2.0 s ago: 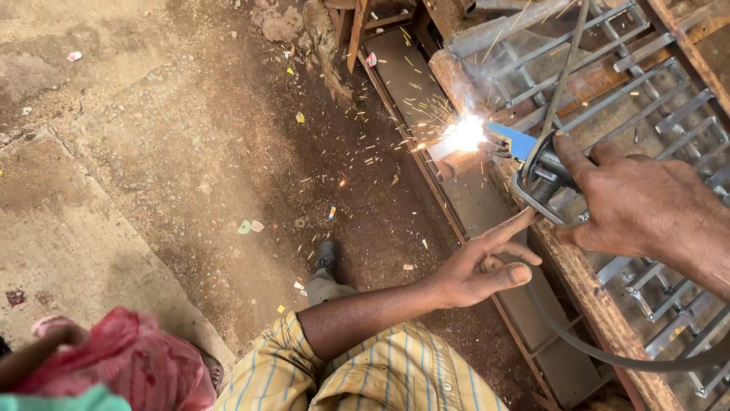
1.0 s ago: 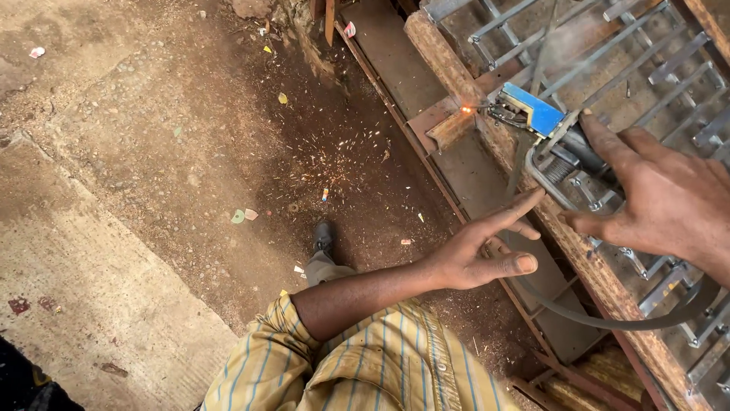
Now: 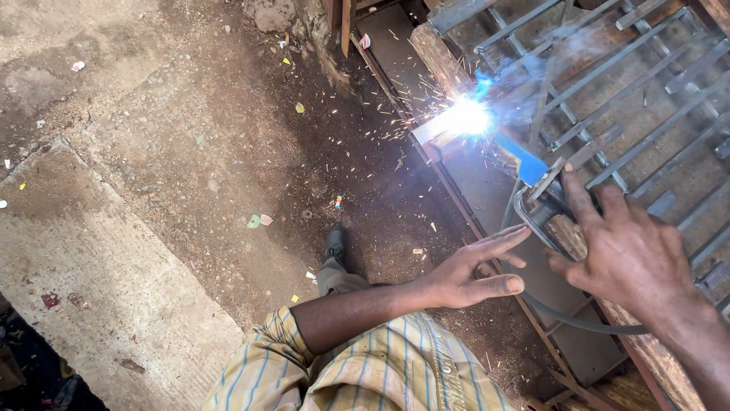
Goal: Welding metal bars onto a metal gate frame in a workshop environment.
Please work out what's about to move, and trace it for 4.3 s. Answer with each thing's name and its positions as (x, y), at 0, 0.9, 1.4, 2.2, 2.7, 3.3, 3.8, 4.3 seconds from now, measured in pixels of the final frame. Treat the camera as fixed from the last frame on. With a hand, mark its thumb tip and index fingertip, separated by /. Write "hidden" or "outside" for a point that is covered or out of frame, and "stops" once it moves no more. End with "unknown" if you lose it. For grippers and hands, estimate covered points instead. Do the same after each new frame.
blue and black welding electrode holder with cable: (541, 183) (510, 213) (502, 213) (497, 211) (496, 208) (492, 206) (481, 205) (483, 202)
left hand: (515, 288)/(524, 229) (494, 282)/(492, 237) (484, 273)/(484, 237) (478, 261)/(475, 236) (472, 256)/(471, 232) (471, 253)/(468, 232) (464, 252)/(462, 231) (448, 251)/(455, 233)
right hand: (551, 261)/(578, 176) (506, 265)/(538, 207) (496, 262)/(531, 209) (490, 259)/(523, 206) (484, 257)/(524, 203) (481, 253)/(520, 202) (472, 253)/(510, 201) (466, 253)/(511, 206)

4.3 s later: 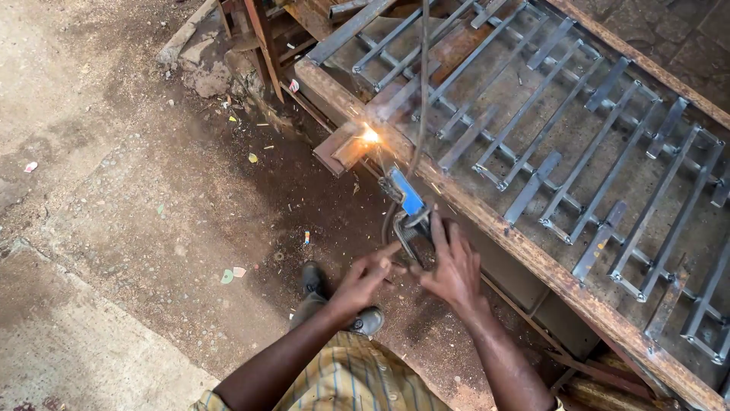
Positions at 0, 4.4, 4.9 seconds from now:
left hand: (388, 262)/(398, 246) (205, 190)/(200, 194) (217, 189)/(215, 193)

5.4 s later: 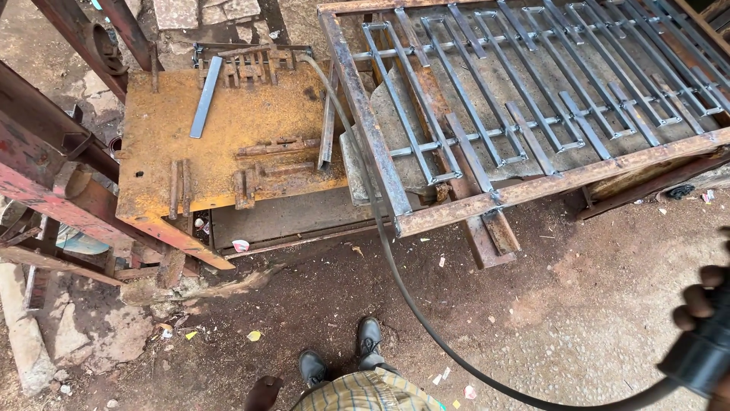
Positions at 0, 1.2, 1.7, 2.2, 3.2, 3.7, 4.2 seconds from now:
blue and black welding electrode holder with cable: hidden (624, 278) (615, 273) (617, 271) (626, 262) stops

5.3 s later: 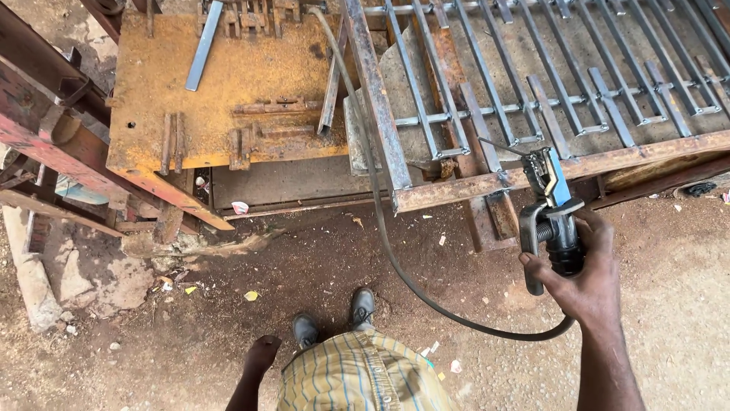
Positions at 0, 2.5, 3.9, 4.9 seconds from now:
blue and black welding electrode holder with cable: (555, 211) outside outside outside
flat blue-grey metal strip: (204, 46) (204, 46) (204, 46) outside
left hand: (284, 336)/(278, 341) (268, 146)/(260, 120) (238, 120)/(215, 107) (230, 119)/(212, 114)
right hand: (526, 259)/(583, 214) outside (294, 30)/outside (248, 88)/(225, 82)

